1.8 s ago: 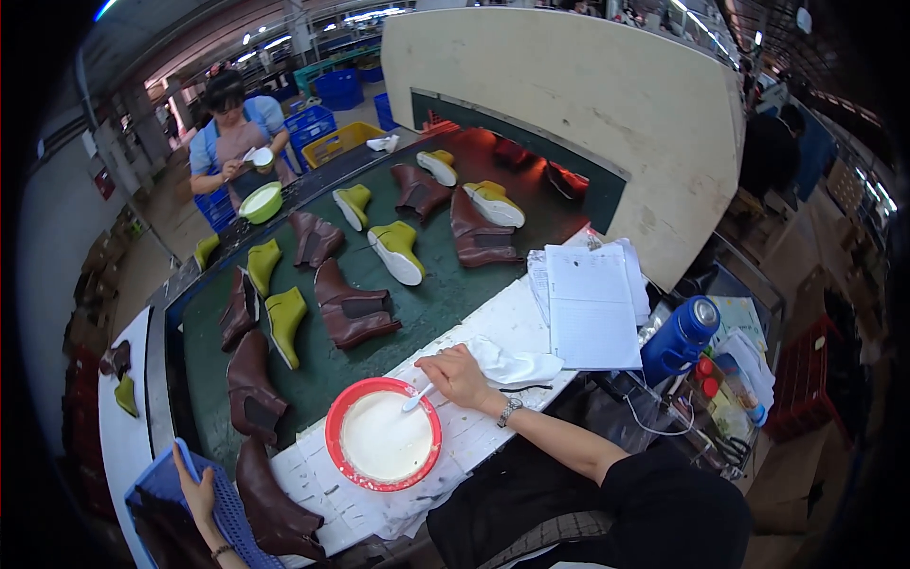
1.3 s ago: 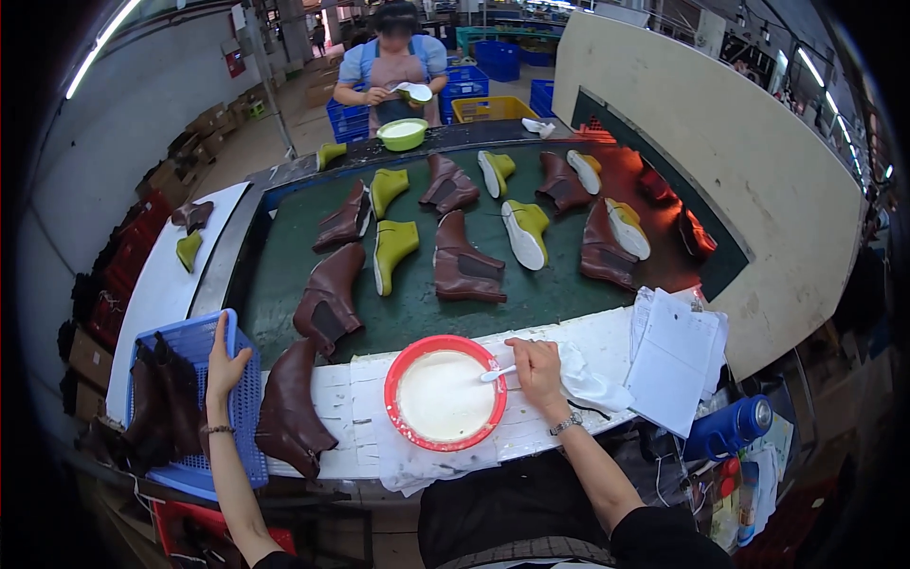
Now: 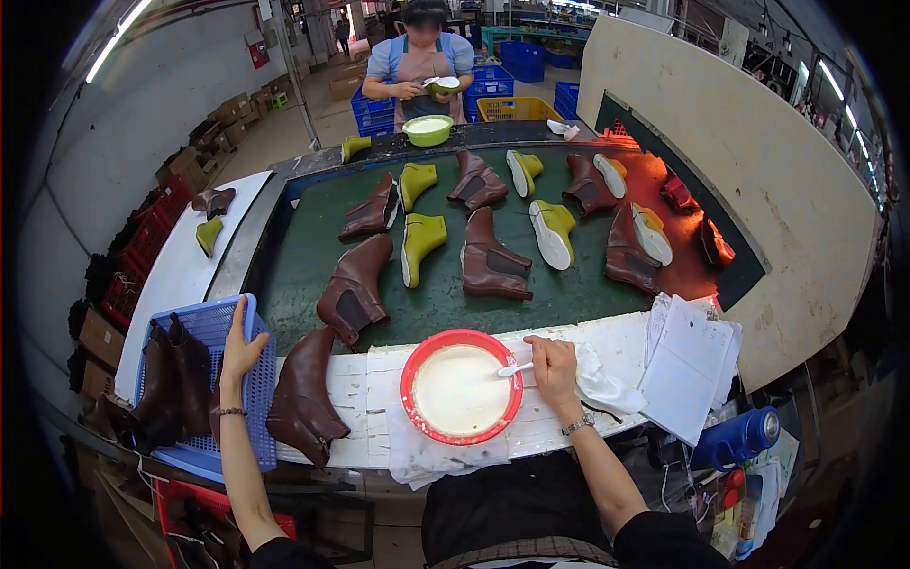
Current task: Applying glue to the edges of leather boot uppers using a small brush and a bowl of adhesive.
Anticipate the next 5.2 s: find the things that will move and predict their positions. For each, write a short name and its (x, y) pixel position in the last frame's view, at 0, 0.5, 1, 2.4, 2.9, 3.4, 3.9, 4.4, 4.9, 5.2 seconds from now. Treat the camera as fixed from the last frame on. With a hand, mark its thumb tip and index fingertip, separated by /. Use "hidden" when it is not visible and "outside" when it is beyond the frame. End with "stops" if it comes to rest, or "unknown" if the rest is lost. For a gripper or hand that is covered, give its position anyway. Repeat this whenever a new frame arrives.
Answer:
white and purple toothbrush: (522, 367) (519, 367) (516, 368) (521, 363) (520, 364) (524, 360) (530, 352) (532, 354) (540, 354) (527, 360)
right hand: (535, 345)/(528, 341) (533, 345)/(526, 343) (530, 345)/(524, 343) (535, 343)/(527, 342) (534, 345)/(527, 343) (537, 341)/(527, 339) (542, 335)/(529, 334) (543, 335)/(532, 334) (550, 333)/(538, 333) (539, 339)/(529, 339)

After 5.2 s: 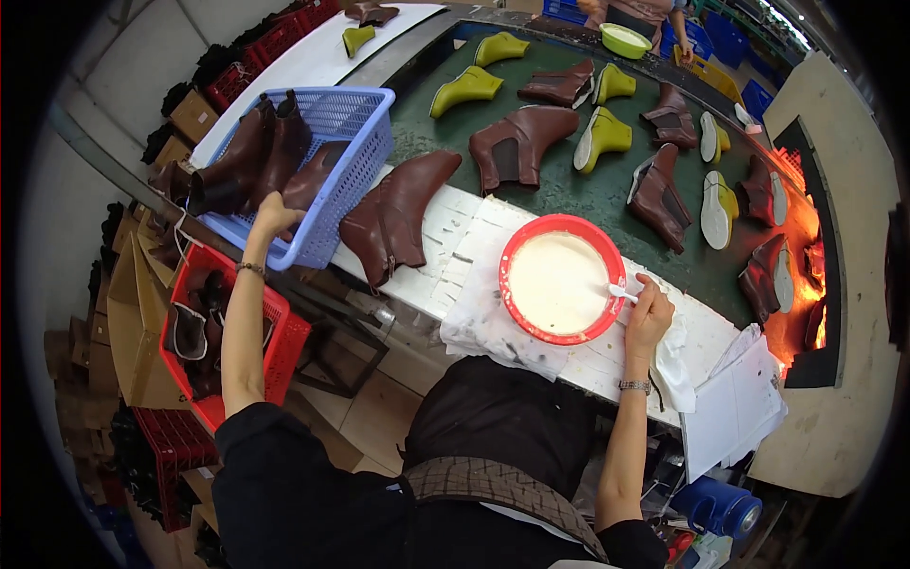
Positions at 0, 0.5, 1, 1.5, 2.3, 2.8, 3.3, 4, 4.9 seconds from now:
white and purple toothbrush: (628, 296) (643, 292) (644, 297) (627, 302) (622, 295) (642, 304) (642, 304) (642, 304) (591, 161)
brown boot upper with elastic panel: (246, 338) (246, 338) (245, 319) (304, 375) (502, 430) (506, 423) (492, 422) (460, 398) (450, 250)
left hand: (304, 212)/(291, 204) (230, 186)/(220, 159) (232, 302)/(236, 290) (267, 329)/(283, 283) (501, 420)/(536, 414) (495, 424)/(543, 420) (457, 408)/(514, 428) (439, 391)/(498, 369) (441, 223)/(466, 207)
right hand: (650, 284)/(640, 279) (661, 283)/(649, 275) (661, 290)/(650, 282) (650, 289)/(639, 287) (644, 284)/(635, 281) (661, 369)/(675, 329) outside/(640, 530) (640, 319)/(648, 293) (587, 187)/(593, 189)

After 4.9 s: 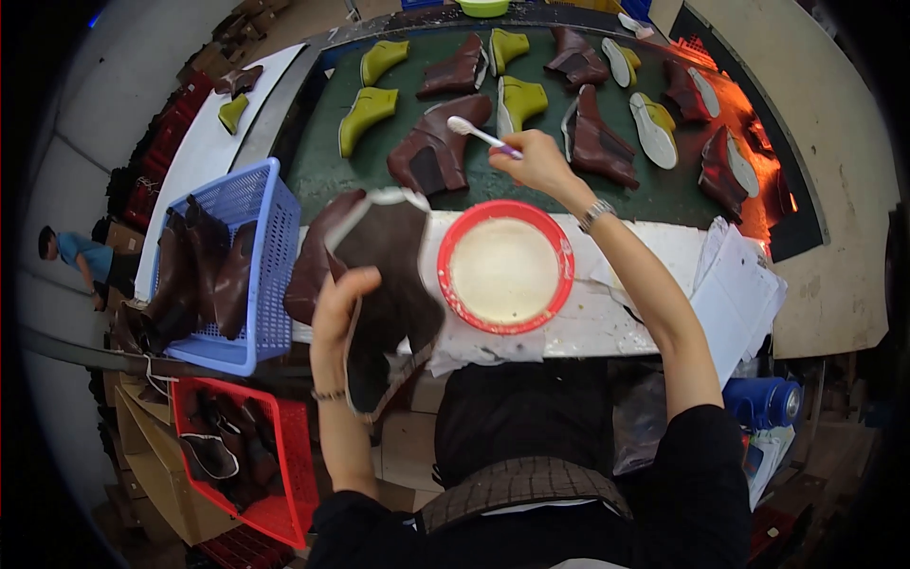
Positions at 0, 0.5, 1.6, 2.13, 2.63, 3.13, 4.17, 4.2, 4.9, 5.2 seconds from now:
white and purple toothbrush: (485, 138) (466, 112) (538, 272) (554, 260) (567, 254) (539, 264) (553, 261) (557, 258) (534, 276) (554, 260)
brown boot upper with elastic panel: (384, 292) (366, 364) (439, 350) (392, 277) (401, 273) (419, 296) (433, 260) (436, 261) (399, 222) (371, 292)
left hand: (363, 272)/(382, 241) (353, 363)/(351, 318) (443, 322)/(444, 280) (392, 241)/(364, 217) (421, 355)/(356, 265) (406, 360)/(361, 310) (435, 301)/(370, 277) (436, 299)/(373, 276) (401, 281)/(342, 235) (329, 375)/(343, 349)
right hand: (493, 163)/(500, 162) (482, 135)/(492, 125) (556, 275)/(554, 258) (568, 257)/(569, 251) (582, 259)/(585, 252) (556, 265)/(554, 253) (564, 271)/(566, 253) (567, 262)/(570, 244) (551, 279)/(551, 272) (569, 257)/(572, 251)

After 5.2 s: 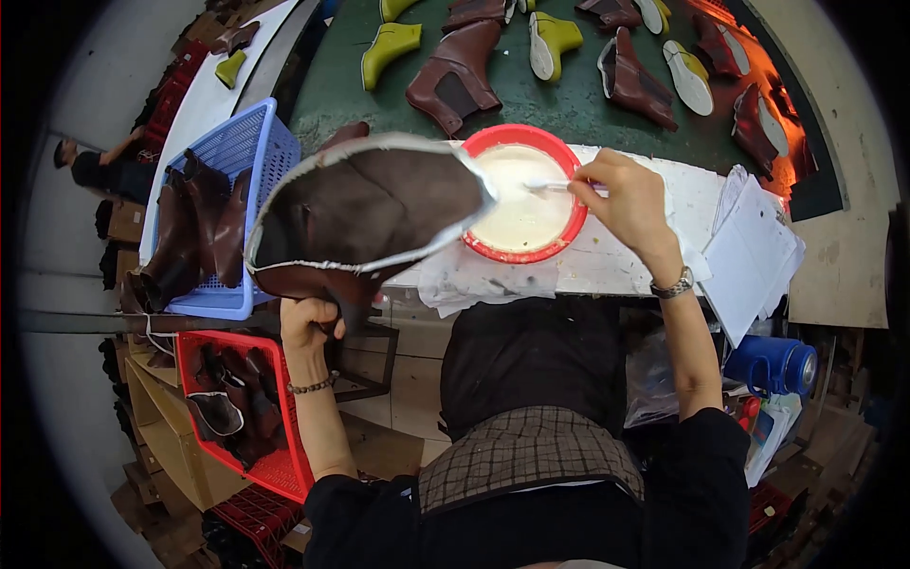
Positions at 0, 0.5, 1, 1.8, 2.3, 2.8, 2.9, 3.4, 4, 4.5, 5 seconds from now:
white and purple toothbrush: (563, 186) (562, 196) (531, 176) (594, 120) (606, 139) (603, 146) (604, 143) (599, 146) (601, 136) (603, 147) (605, 165)
brown boot upper with elastic panel: (367, 220) (388, 240) (462, 280) (380, 227) (294, 107) (319, 59) (338, 75) (348, 80) stops
brown boot upper with zipper: (346, 135) (346, 135) (346, 135) (346, 135) (346, 135) (346, 135) (346, 135) (346, 135) (312, 198) (258, 97) outside
left hand: (326, 314)/(340, 286) (325, 328)/(343, 311) (371, 342)/(400, 313) (346, 310)/(390, 252) (273, 164)/(314, 131) (306, 71)/(322, 76) (324, 89)/(331, 98) (330, 245)/(285, 226) (324, 243)/(319, 238) (260, 170)/(257, 151) (319, 15)/(308, 0)
right hand: (580, 186)/(582, 180) (571, 197)/(569, 185) (550, 174)/(544, 161) (606, 141)/(597, 141) (610, 153)/(601, 157) (609, 163)/(601, 165) (610, 161)/(602, 163) (606, 163)/(597, 168) (608, 154)/(597, 158) (609, 164)/(599, 169) (611, 177)/(605, 179)

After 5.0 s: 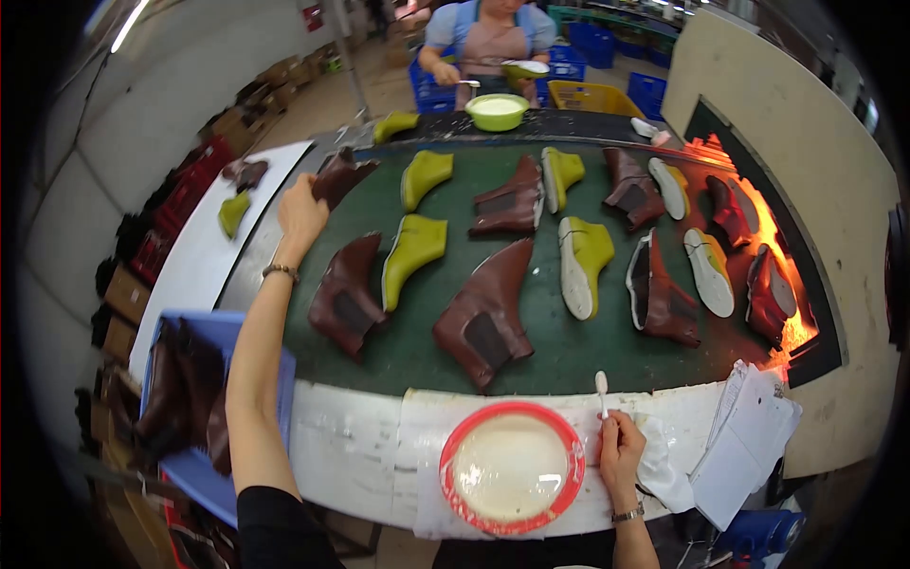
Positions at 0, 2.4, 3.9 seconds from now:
white and purple toothbrush: (604, 404) (586, 384) (569, 441)
brown boot upper with zipper: (340, 176) hidden (396, 221)
brown boot upper with elastic panel: (220, 427) hidden (387, 491)
left hand: (322, 202)/(312, 179) (332, 425)/(349, 426) (390, 505)/(380, 480)
right hand: (609, 418)/(603, 417) (588, 398)/(586, 401) (587, 446)/(588, 437)

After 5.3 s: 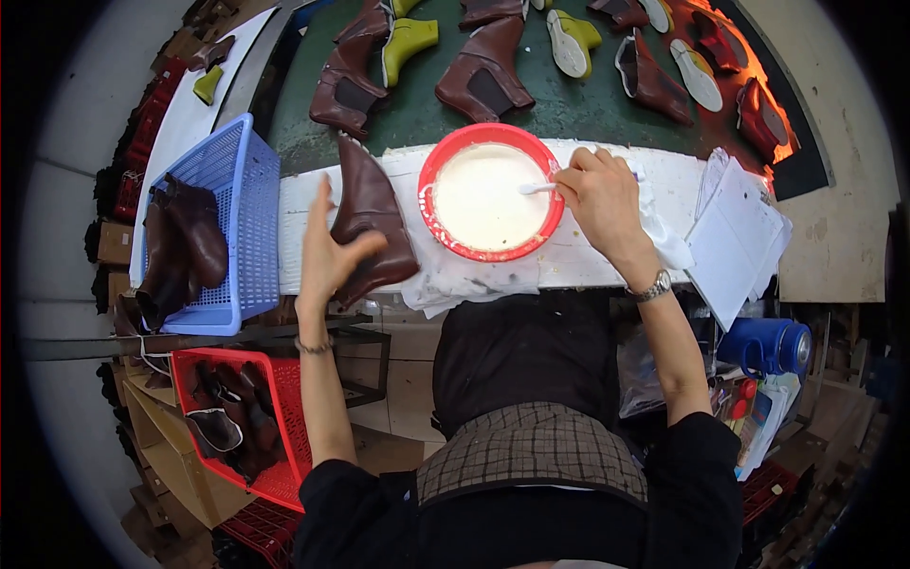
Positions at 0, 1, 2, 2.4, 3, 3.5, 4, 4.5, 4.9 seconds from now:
white and purple toothbrush: (547, 186) (523, 161) (601, 156) (600, 142) (571, 176) (575, 197) (580, 208) (579, 205) (565, 213)
brown boot upper with elastic panel: (370, 220) (430, 209) (349, 182) (369, 164) (363, 175) (368, 175) (369, 189) (369, 187) (360, 194)
left hand: (384, 241)/(326, 176) (394, 304)/(403, 238) (367, 230)/(339, 198) (379, 204)/(365, 175) (376, 229)/(353, 192) (379, 234)/(357, 195) (378, 252)/(357, 212) (378, 250)/(356, 212) (368, 256)/(345, 218)
right hand: (561, 185)/(562, 179) (539, 173)/(541, 163) (609, 155)/(612, 168) (609, 141)/(605, 135) (592, 166)/(587, 175) (596, 184)/(589, 195) (600, 193)/(592, 206) (599, 191)/(591, 203) (584, 198)/(583, 185)

